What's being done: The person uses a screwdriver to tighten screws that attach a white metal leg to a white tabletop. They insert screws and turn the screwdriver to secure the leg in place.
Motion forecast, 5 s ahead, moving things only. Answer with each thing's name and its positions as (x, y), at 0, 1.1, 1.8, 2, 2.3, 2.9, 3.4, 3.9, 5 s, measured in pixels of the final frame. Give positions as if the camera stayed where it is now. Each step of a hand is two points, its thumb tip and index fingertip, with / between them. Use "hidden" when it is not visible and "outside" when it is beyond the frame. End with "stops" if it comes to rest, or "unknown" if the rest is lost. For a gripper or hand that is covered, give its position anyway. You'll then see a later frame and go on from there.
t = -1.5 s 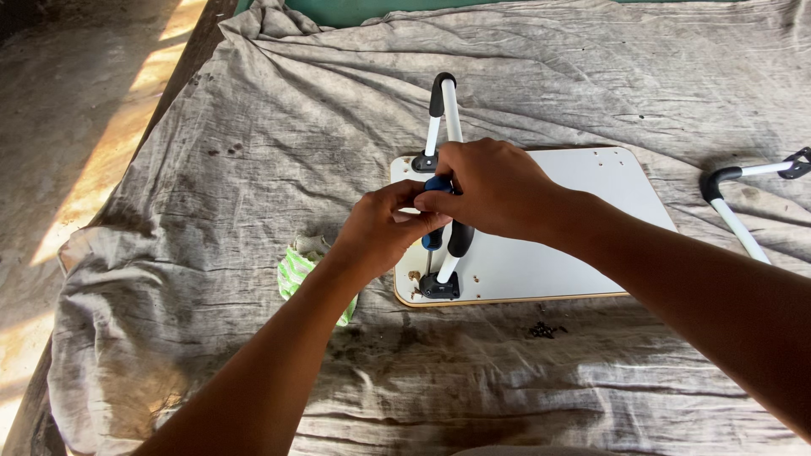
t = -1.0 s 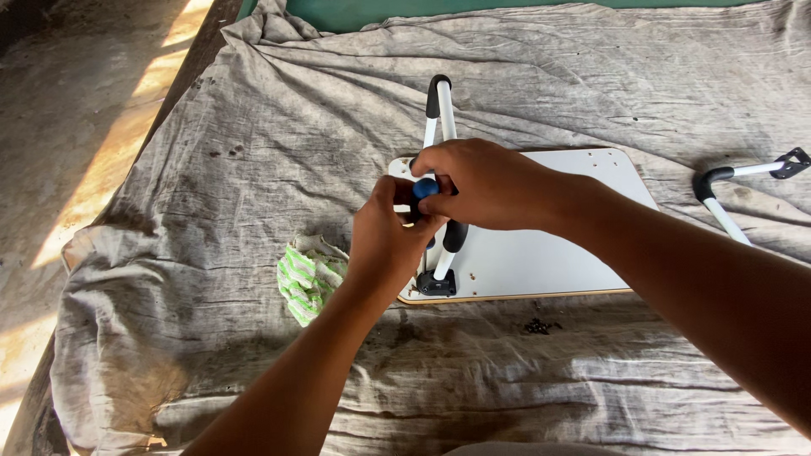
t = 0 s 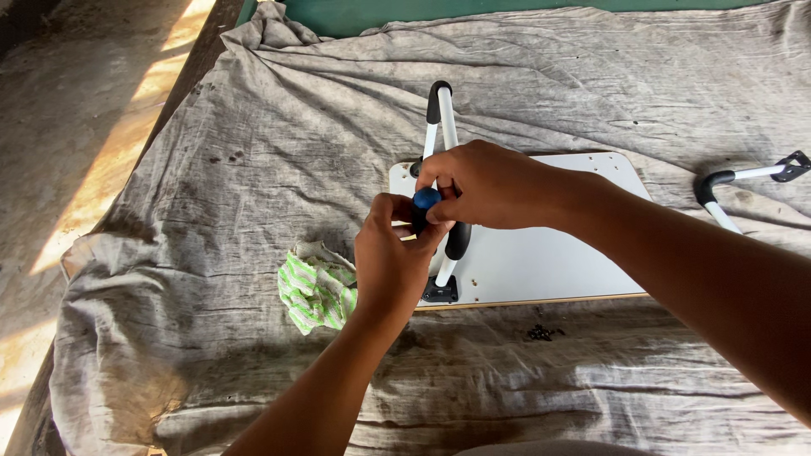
blue and black screwdriver: (424, 210) (423, 221) (422, 227) (421, 226) (429, 224) (424, 231) (423, 227) (426, 226) (432, 228)
left hand: (454, 215)/(421, 212) (455, 233)/(426, 233) (453, 235)/(427, 236) (452, 237)/(428, 232) (454, 246)/(437, 229) (447, 259)/(436, 248) (450, 246)/(429, 242) (454, 242)/(430, 243) (458, 240)/(435, 257)
right hand: (434, 224)/(436, 208) (420, 234)/(437, 222) (422, 237)/(437, 228) (425, 233)/(433, 222) (424, 239)/(446, 221) (433, 244)/(444, 229) (430, 241)/(445, 217) (428, 239)/(426, 211) (426, 256)/(457, 222)

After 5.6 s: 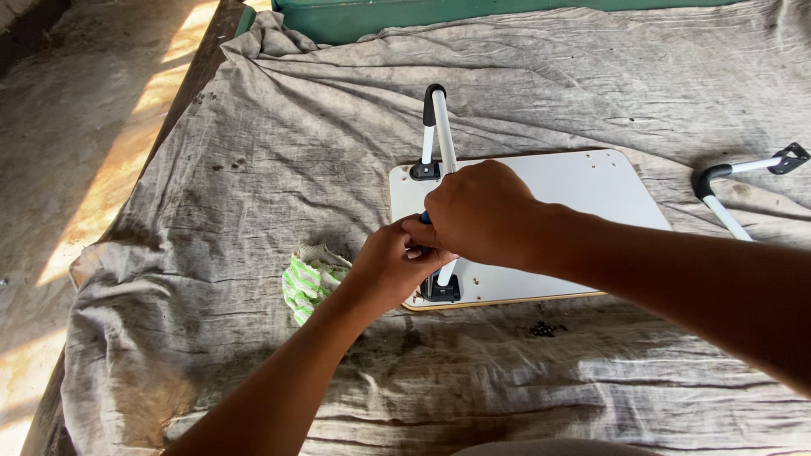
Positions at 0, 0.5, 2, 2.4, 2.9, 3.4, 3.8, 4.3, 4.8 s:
blue and black screwdriver: (424, 222) (441, 234) (425, 253) (421, 216) (429, 248) (418, 239) (434, 211) (438, 223) (436, 223)
left hand: (462, 250)/(454, 249) (457, 249)/(437, 258) (453, 250)/(433, 247) (452, 239)/(427, 247) (454, 244)/(432, 255) (454, 245)/(431, 237) (456, 237)/(435, 229) stops
right hand: (410, 234)/(478, 232) (422, 265)/(453, 226) (409, 219)/(442, 229) (398, 217)/(454, 225) (413, 209)/(446, 220) (412, 197)/(463, 220) (425, 230)/(432, 208) (518, 196)/(518, 199) (560, 322)/(560, 316)

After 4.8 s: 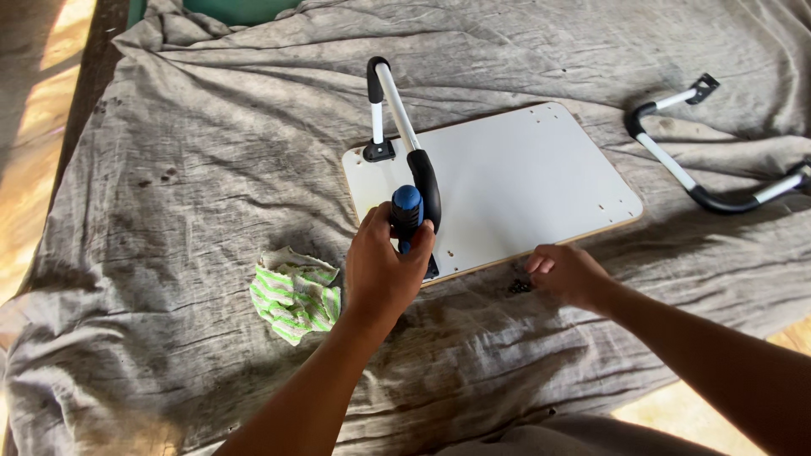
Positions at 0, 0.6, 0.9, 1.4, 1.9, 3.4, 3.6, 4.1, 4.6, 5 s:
blue and black screwdriver: (405, 215) (400, 215) (386, 225) (382, 247) (358, 211) (394, 169) (421, 135) (415, 152) (425, 173) (425, 175)
left hand: (429, 225)/(410, 225) (437, 208)/(412, 221) (426, 215)/(404, 235) (424, 217)/(404, 237) (402, 187)/(386, 238) (453, 159)/(424, 210) (483, 123)/(437, 164) (439, 162)/(399, 156) (444, 193)/(405, 172) (444, 196)/(403, 181)
right hand: (533, 277)/(531, 272) (509, 297)/(515, 292) (502, 273)/(508, 273) (434, 259)/(430, 259) (415, 253)/(411, 252) (407, 267)/(408, 267) stops

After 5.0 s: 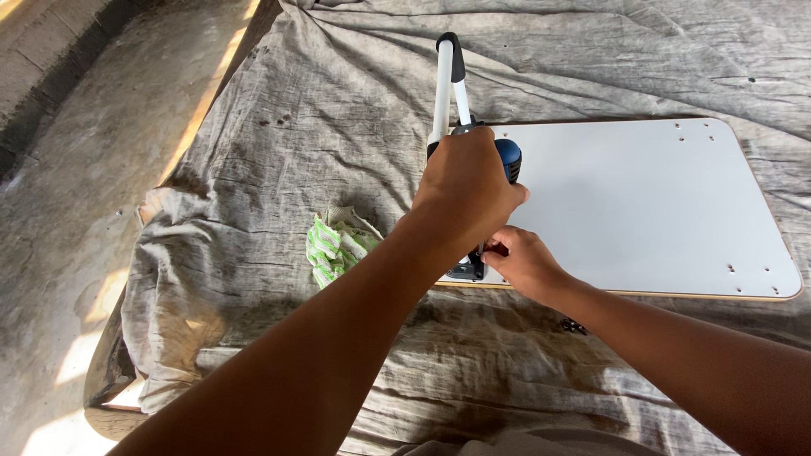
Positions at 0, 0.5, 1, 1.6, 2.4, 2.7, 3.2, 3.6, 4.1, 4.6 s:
blue and black screwdriver: (507, 165) (505, 167) (508, 183) (504, 177) (480, 193) (482, 175) (473, 187) (481, 186) (486, 183) (491, 183)
left hand: (520, 195)/(483, 166) (519, 197)/(481, 164) (495, 212)/(493, 157) (496, 189)/(484, 158) (513, 202)/(473, 176) (504, 191)/(477, 181) (501, 197)/(466, 177) (508, 202)/(468, 183) (517, 197)/(475, 185) (522, 196)/(479, 178)
right hand: (483, 256)/(488, 254) (484, 258)/(490, 259) (486, 262)/(492, 259) (518, 203)/(520, 120) (491, 192)/(475, 169) (498, 159)/(485, 143) (472, 187)/(475, 155) (485, 198)/(504, 171) (473, 186)/(475, 160) (476, 184)/(496, 158)

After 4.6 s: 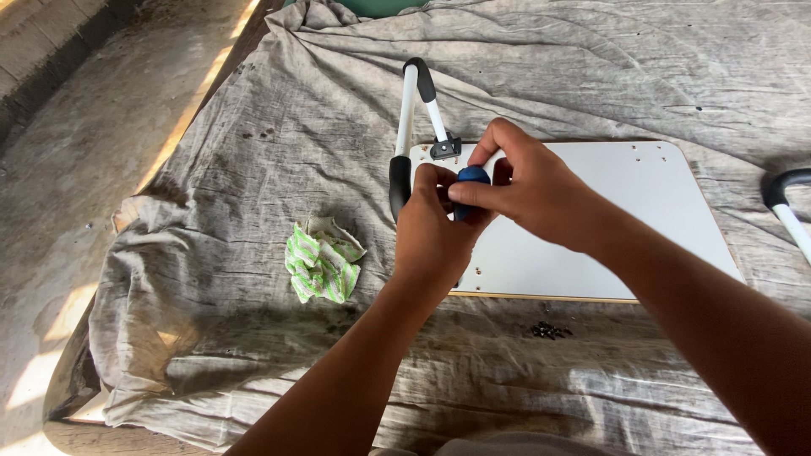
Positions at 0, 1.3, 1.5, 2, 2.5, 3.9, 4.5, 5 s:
blue and black screwdriver: (469, 191) (465, 179) (468, 179) (474, 175) (474, 175) (476, 182) (475, 178) (468, 189)
left hand: (496, 204)/(458, 187) (494, 193)/(464, 179) (498, 194)/(468, 174) (498, 189)/(476, 165) (493, 195)/(473, 169) (493, 198)/(467, 190) stops
right hand: (454, 192)/(474, 169) (472, 179)/(451, 165) (467, 180)/(462, 168) (472, 178)/(473, 168) (473, 183)/(470, 158) (454, 176)/(487, 153) (460, 187)/(490, 165) (459, 196)/(492, 181)

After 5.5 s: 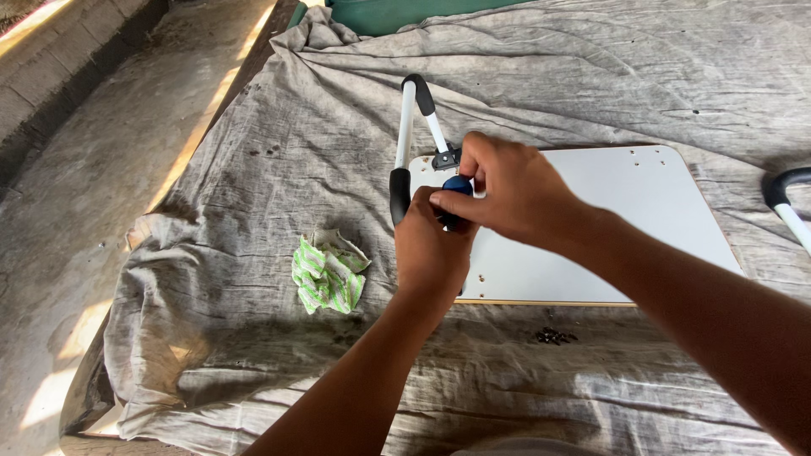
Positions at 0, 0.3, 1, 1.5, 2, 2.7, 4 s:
blue and black screwdriver: (455, 199) (457, 195) (464, 187) (463, 193) (459, 191) (471, 191) (465, 199)
left hand: (479, 208)/(451, 205) (484, 204)/(462, 210) (485, 204)/(462, 208) (487, 208)/(468, 196) (485, 202)/(461, 211) (493, 208)/(473, 202) (488, 209)/(463, 209)
right hand: (443, 205)/(472, 181) (466, 201)/(450, 179) (463, 198)/(459, 170) (460, 200)/(450, 178) (462, 201)/(447, 174) (463, 200)/(470, 178) (450, 183)/(456, 172)

